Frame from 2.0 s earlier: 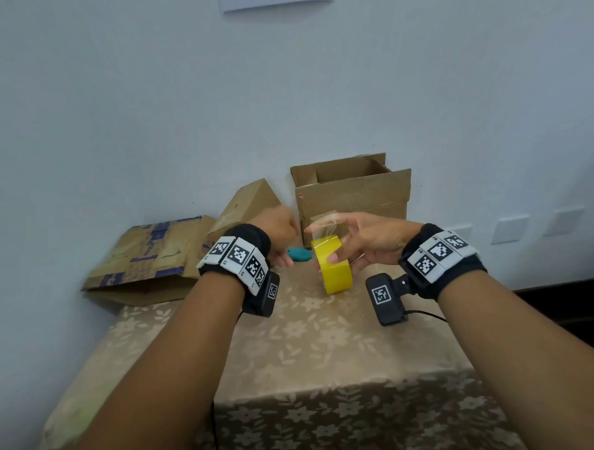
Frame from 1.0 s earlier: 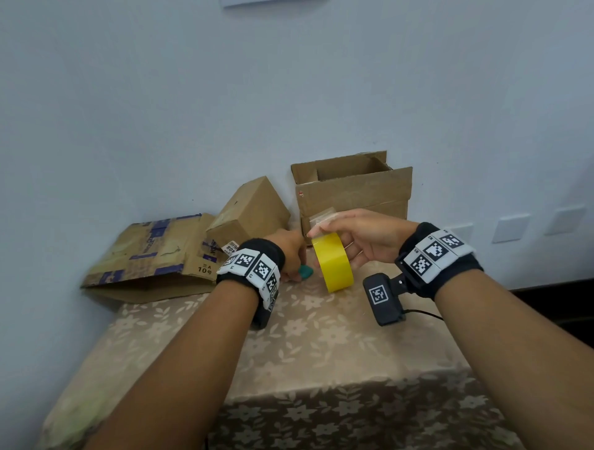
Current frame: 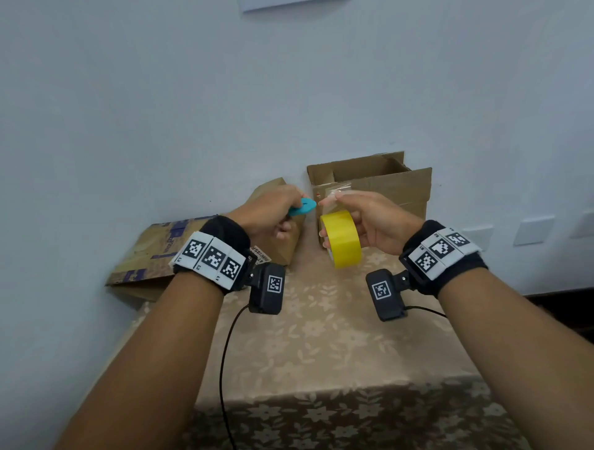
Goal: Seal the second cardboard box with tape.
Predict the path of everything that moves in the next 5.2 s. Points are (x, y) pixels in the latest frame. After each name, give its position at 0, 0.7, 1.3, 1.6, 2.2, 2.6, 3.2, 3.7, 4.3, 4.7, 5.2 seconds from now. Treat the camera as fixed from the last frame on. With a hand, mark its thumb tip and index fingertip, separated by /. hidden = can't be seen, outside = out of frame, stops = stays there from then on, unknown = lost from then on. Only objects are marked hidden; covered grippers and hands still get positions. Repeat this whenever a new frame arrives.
yellow tape roll: (341, 238) (332, 239) (327, 246) (330, 244) (332, 256) (331, 258) (334, 262) (335, 260) (341, 261) (341, 260) (341, 265)
small teal cutter: (303, 207) (301, 217) (293, 225) (294, 251) (313, 287) stops
strip of clear tape: hidden hidden (316, 208) (319, 204) (319, 212) (319, 213) (314, 232) (315, 228) (303, 218) (310, 214) (309, 210)
left hand: (297, 200)/(309, 207) (305, 209)/(308, 225) (295, 213)/(297, 232) (296, 247)/(298, 251) (323, 220)/(316, 199) (326, 220)/(316, 212) (317, 225)/(309, 226) (313, 219)/(308, 224) (292, 204)/(296, 211) (310, 218)/(303, 208) (288, 212)/(301, 200)
right hand: (334, 195)/(322, 208) (326, 240)/(311, 203) (322, 249)/(301, 213) (324, 244)/(303, 210) (322, 250)/(306, 227) (322, 251)/(305, 233) (327, 265)/(308, 247) (328, 263)/(309, 246) (336, 263)/(315, 247) (318, 243)/(318, 246) (317, 252)/(319, 256)

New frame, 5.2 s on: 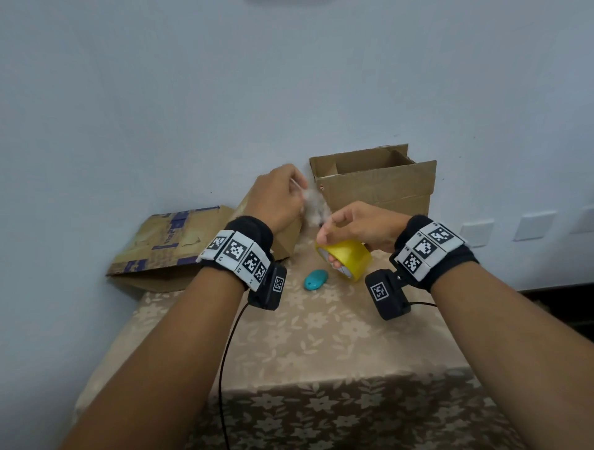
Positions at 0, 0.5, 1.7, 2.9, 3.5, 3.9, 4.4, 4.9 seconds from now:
yellow tape roll: (344, 257) (339, 248) (333, 242) (332, 237) (338, 240) (344, 247) (342, 231) (342, 231)
small closed cardboard box with white label: (281, 237) (281, 237) (281, 237) (281, 237) (281, 237) (281, 237) (281, 237) (261, 217)
strip of clear tape: (313, 201) (306, 193) (311, 188) (309, 183) (309, 171) (297, 171) (309, 176) (218, 170)
left hand: (292, 203)/(305, 191) (305, 202)/(303, 178) (328, 220)/(317, 167) (319, 222)/(300, 176) (303, 173)/(296, 163) (295, 170)/(293, 164) (297, 172)/(292, 167) (222, 176)/(218, 162)
right hand: (320, 244)/(323, 247) (326, 238)/(318, 231) (327, 239)/(313, 202) (330, 238)/(321, 210) (320, 230)/(323, 207) (319, 222)/(342, 204) (343, 177)/(333, 171) (276, 192)/(281, 188)

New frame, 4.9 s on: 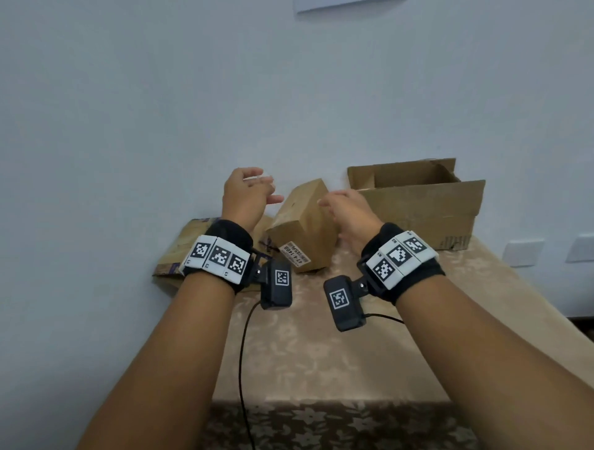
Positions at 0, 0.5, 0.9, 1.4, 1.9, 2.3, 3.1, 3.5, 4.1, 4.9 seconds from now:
small closed cardboard box with white label: (304, 227) (307, 232) (305, 234) (301, 237) (299, 239) (310, 237) (317, 236) stops
strip of clear tape: (263, 179) (265, 185) (271, 186) (280, 201) (281, 202) (286, 204) (301, 205) (305, 210) stops
left hand: (266, 185)/(263, 171) (273, 189)/(267, 177) (279, 190)/(272, 182) (281, 194)/(273, 189) (276, 202)/(271, 193) (281, 213)/(275, 198) (295, 204)/(294, 190) (299, 208)/(297, 192) (307, 209)/(300, 193) (302, 200)/(303, 194)
right hand: (318, 203)/(322, 198) (316, 219)/(326, 186) (321, 223)/(300, 212) (289, 188)/(298, 218) (314, 191)/(305, 172) (313, 191)/(315, 171) (309, 197)/(312, 181) (314, 202)/(315, 177) (329, 202)/(320, 181) (312, 214)/(312, 206)

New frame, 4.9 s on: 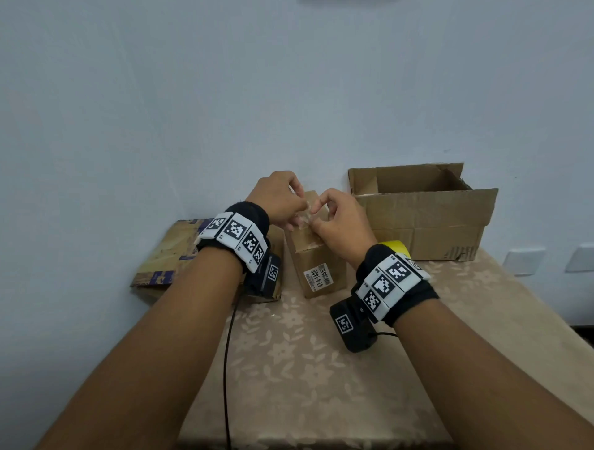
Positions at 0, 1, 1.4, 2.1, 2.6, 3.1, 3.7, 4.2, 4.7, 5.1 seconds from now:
left hand: (301, 204)/(302, 197) (302, 193)/(305, 195) (300, 189)/(298, 182) (300, 200)/(298, 201) (292, 187)/(291, 183) (290, 196)/(299, 179) (288, 195)/(291, 191) (284, 191)/(291, 172) (297, 183)/(299, 171) (279, 188)/(284, 173)
right hand: (311, 219)/(312, 211) (306, 218)/(303, 212) (308, 218)/(302, 212) (307, 217)/(301, 208) (304, 219)/(307, 200) (304, 222)/(303, 198) (290, 225)/(298, 209) (288, 224)/(308, 202) (316, 223)/(315, 214) (346, 198)/(341, 194)

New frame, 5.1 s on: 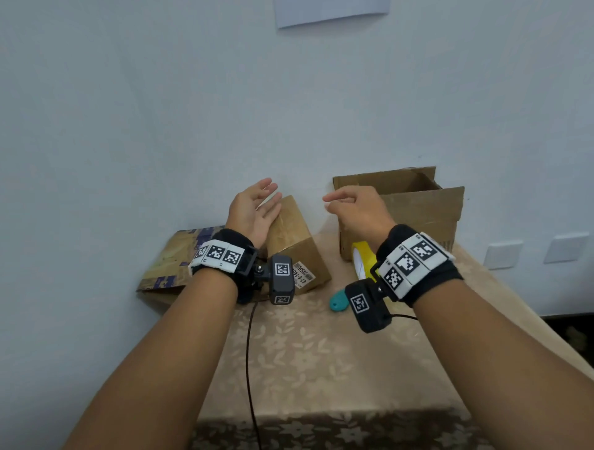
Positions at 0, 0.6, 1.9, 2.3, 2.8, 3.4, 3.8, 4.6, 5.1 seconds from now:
yellow tape roll: (365, 262) (365, 262) (369, 234) (369, 232) (368, 231) (363, 228) stops
left hand: (268, 197)/(272, 184) (331, 206)/(336, 200) (348, 210)/(344, 215) (351, 210)/(344, 210) (352, 220)/(350, 215) (345, 207)/(331, 212) (342, 211)/(335, 215) (337, 219)/(331, 221) (339, 209)/(332, 217)
right hand: (327, 203)/(323, 200) (369, 216)/(378, 223) (355, 202)/(357, 202) (355, 197)/(358, 198) (353, 197)/(356, 199) (352, 193)/(356, 194) (349, 192)/(353, 193) stops

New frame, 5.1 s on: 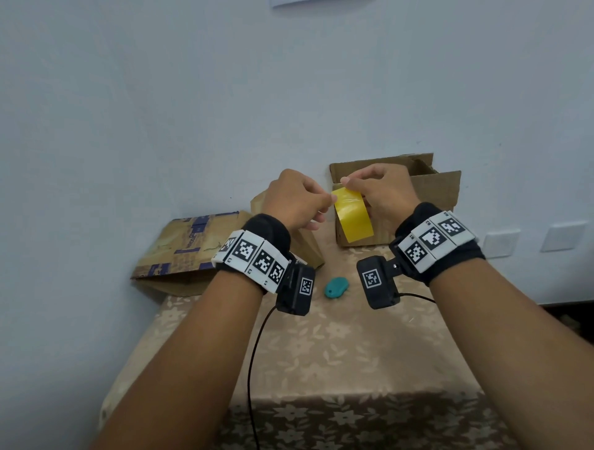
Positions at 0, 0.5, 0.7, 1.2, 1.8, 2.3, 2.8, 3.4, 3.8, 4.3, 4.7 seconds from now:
yellow tape roll: (353, 214) (351, 219) (351, 222) (347, 222) (347, 224) (351, 232) (329, 220) (339, 223) stops
left hand: (334, 195)/(327, 203) (333, 206)/(330, 211) (326, 193)/(328, 197) (330, 211)/(323, 212) (322, 204)/(323, 209) (333, 208)/(331, 214) (307, 183)/(309, 185) (323, 180)/(320, 182) (314, 168)/(304, 188) (324, 190)/(314, 192) (324, 184)/(324, 190)
right hand: (342, 179)/(347, 182) (339, 182)/(347, 181) (340, 188)/(348, 186) (332, 189)/(340, 189) (335, 192)/(343, 191) (340, 203)/(347, 199) (318, 212)/(314, 185) (330, 213)/(323, 200) (327, 192)/(320, 193) (321, 195)/(319, 197) (321, 201)/(317, 207)

